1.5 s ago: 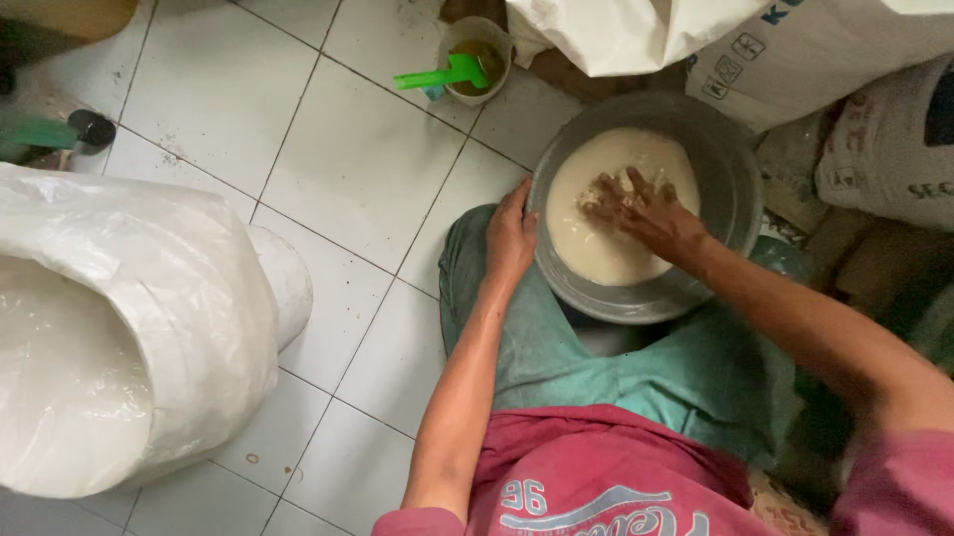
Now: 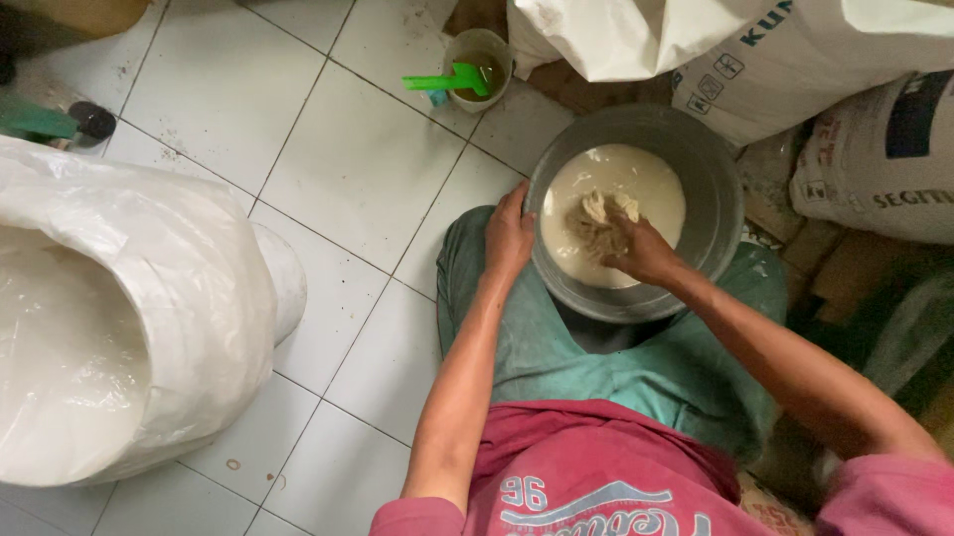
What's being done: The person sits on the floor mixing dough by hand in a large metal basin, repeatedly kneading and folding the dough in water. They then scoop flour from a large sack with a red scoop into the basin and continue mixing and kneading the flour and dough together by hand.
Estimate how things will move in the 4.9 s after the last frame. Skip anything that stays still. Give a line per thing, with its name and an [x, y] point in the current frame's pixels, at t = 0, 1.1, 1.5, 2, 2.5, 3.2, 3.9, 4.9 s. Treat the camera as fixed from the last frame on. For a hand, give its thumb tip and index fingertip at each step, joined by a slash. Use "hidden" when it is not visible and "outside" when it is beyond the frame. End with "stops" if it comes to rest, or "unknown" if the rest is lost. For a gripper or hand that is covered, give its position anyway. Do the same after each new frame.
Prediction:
wet dough mixture: [604, 219] [588, 228] [602, 218] [615, 209] [603, 221] [625, 222] [636, 225] [595, 227]
right hand: [597, 260]/[601, 201] [603, 235]/[592, 208] [628, 219]/[620, 191] [627, 247]/[591, 225] [587, 239]/[566, 227] [642, 221]/[642, 193] [627, 256]/[644, 200] [608, 241]/[598, 213]

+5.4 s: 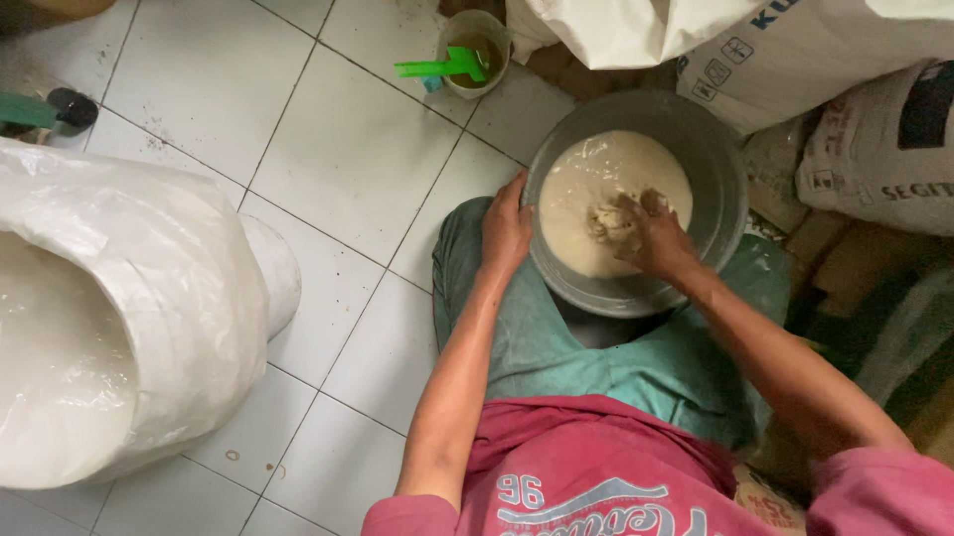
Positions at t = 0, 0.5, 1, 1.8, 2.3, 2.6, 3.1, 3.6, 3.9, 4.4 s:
wet dough mixture: [614, 219] [613, 203] [604, 219] [613, 198] [616, 211] [600, 215] [609, 207] [634, 195] [623, 194] [616, 204]
left hand: [528, 207]/[522, 169] [527, 212]/[520, 175] [527, 206]/[521, 171] [528, 207]/[524, 172] [527, 211]/[523, 175] [527, 208]/[521, 172] [530, 203]/[524, 168] [528, 206]/[523, 170] [527, 202]/[518, 165] outside
right hand: [616, 256]/[617, 193] [594, 236]/[597, 172] [615, 234]/[611, 214] [625, 230]/[603, 172] [626, 246]/[598, 206] [602, 230]/[602, 200] [632, 210]/[626, 187] [627, 212]/[635, 165] [592, 251]/[599, 209] [595, 245]/[605, 209]

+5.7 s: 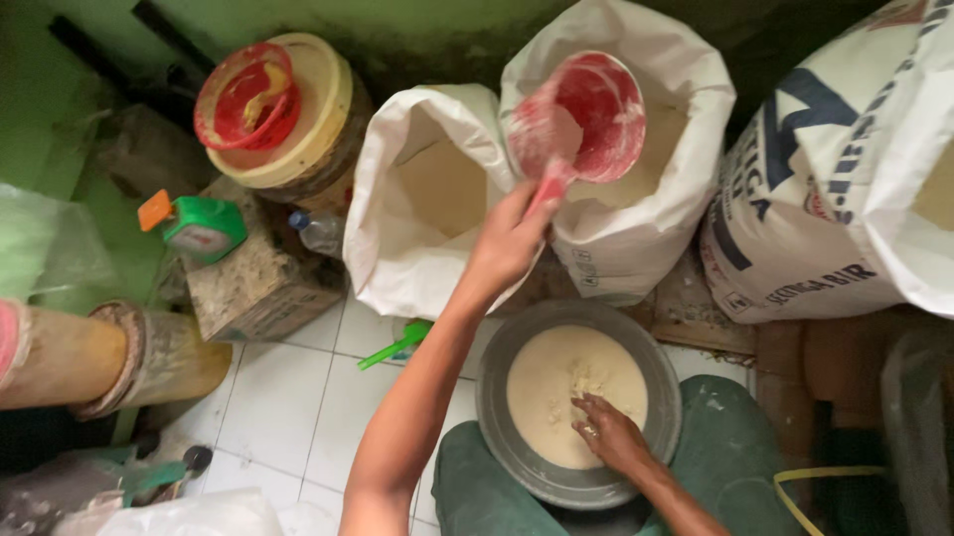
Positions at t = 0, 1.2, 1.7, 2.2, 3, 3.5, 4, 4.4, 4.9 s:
red plastic scoop: [581, 122] [633, 178] [634, 177] [581, 251] [537, 383] [514, 367] [559, 163] [581, 130] [609, 201]
left hand: [552, 203]/[555, 198] [647, 221]/[639, 226] [616, 230]/[621, 242] [544, 360]/[543, 349] [505, 480]/[511, 457] [529, 462]/[519, 447] [559, 241]/[547, 216] [588, 186]/[583, 185] [627, 247]/[616, 238]
right hand: [578, 426]/[576, 402] [566, 429]/[564, 407] [575, 425]/[571, 403] [588, 389]/[584, 378] [600, 361]/[588, 358] [602, 363]/[590, 361] [596, 376]/[587, 364] [593, 384]/[585, 374] [588, 383]/[579, 375]

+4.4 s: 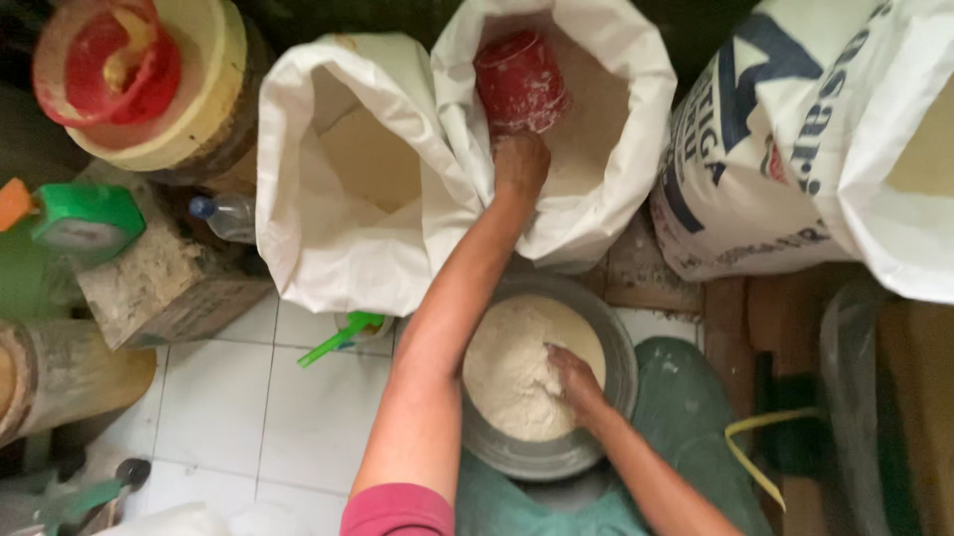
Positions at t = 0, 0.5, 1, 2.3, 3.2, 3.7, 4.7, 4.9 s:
red plastic scoop: [520, 83] [554, 163] [583, 150] [505, 343] [469, 194] [521, 73] [590, 141] [586, 123]
wet dough mixture: [532, 366] [532, 366] [532, 366] [532, 366] [535, 366] [547, 368] [558, 364] [555, 366]
left hand: [532, 146]/[527, 145] [575, 211]/[563, 202] [567, 192]/[567, 204] [476, 433]/[482, 418] [478, 301]/[471, 292] [543, 117]/[520, 101] [603, 174]/[609, 175] [578, 167]/[587, 168]
right hand: [548, 352]/[539, 341] [543, 351]/[534, 343] [549, 356]/[541, 347] [576, 316]/[563, 319] [536, 400]/[517, 349] [539, 407]/[519, 359] [530, 410]/[517, 356] [537, 407]/[531, 356]

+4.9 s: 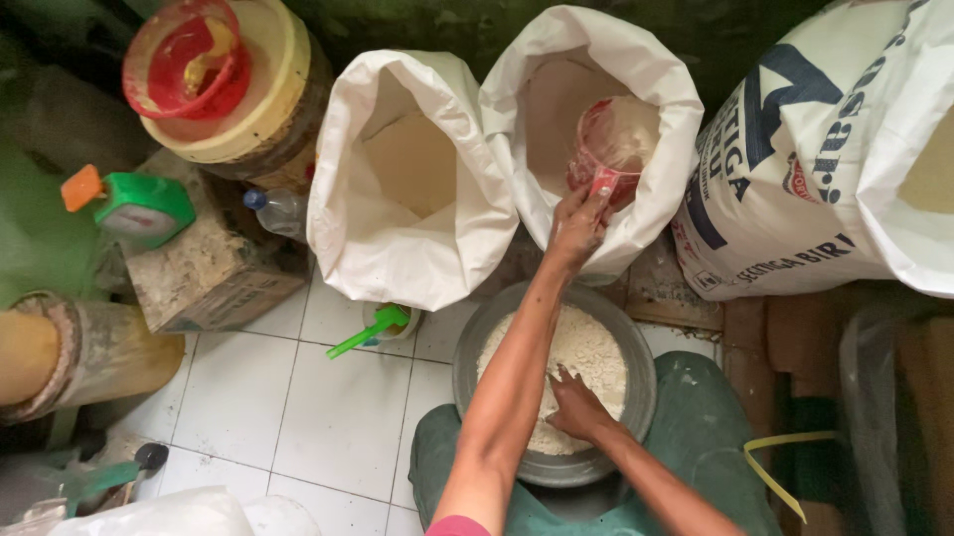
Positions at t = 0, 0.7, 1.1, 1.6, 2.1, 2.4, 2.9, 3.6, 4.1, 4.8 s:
red plastic scoop: [616, 144] [498, 293] [526, 347] [484, 323] [440, 257] [422, 218] [395, 143] [444, 164] [401, 160] [512, 347]
wet dough mixture: [575, 375] [557, 374] [567, 402] [567, 372] [555, 369] [554, 372] [558, 380] [562, 379] [559, 370] [572, 385]
left hand: [606, 185]/[614, 187] [496, 398]/[486, 376] [486, 439]/[497, 416] [496, 430]/[490, 413] [457, 380]/[443, 360] [438, 333]/[427, 319] [422, 170]/[403, 160] [475, 169]/[481, 167] [401, 234]/[413, 226] [483, 446]/[494, 419]
right hand: [552, 420]/[548, 369] [582, 349]/[574, 340] [594, 345]/[586, 337] [557, 416]/[556, 355] [555, 389]/[545, 370] [573, 422]/[566, 396] [573, 425]/[568, 395] [568, 428]/[570, 392] [570, 396]/[577, 356] [592, 341]/[581, 331]

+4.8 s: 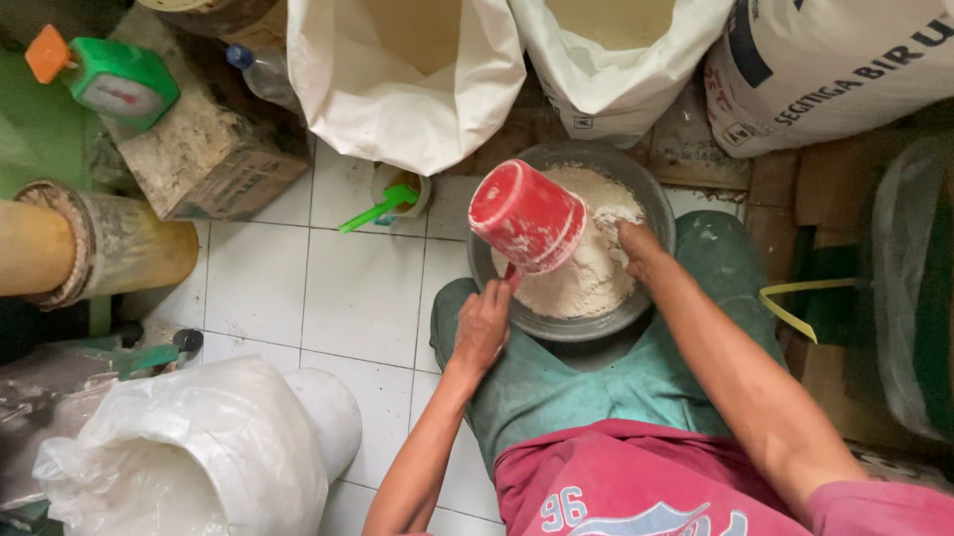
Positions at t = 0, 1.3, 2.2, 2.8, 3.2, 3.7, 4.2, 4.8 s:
red plastic scoop: [526, 219] [393, 5] [441, 24] [421, 97] [508, 206] [493, 225] [484, 210] outside
wet dough mixture: [587, 259] [569, 246] [568, 246] [565, 240] [572, 243] stops
left hand: [500, 316]/[510, 290] [431, 43]/[424, 49] [451, 64]/[460, 62] [438, 214]/[431, 204] [510, 304]/[506, 285] [517, 307]/[511, 297] [484, 303]/[478, 292] [413, 71]/[405, 50]
right hand: [609, 215]/[597, 207] [580, 296]/[566, 275] [597, 286]/[599, 265] [587, 249]/[593, 225] [608, 205]/[595, 202] [602, 209]/[591, 201] [608, 211]/[602, 194] [602, 232]/[592, 212]

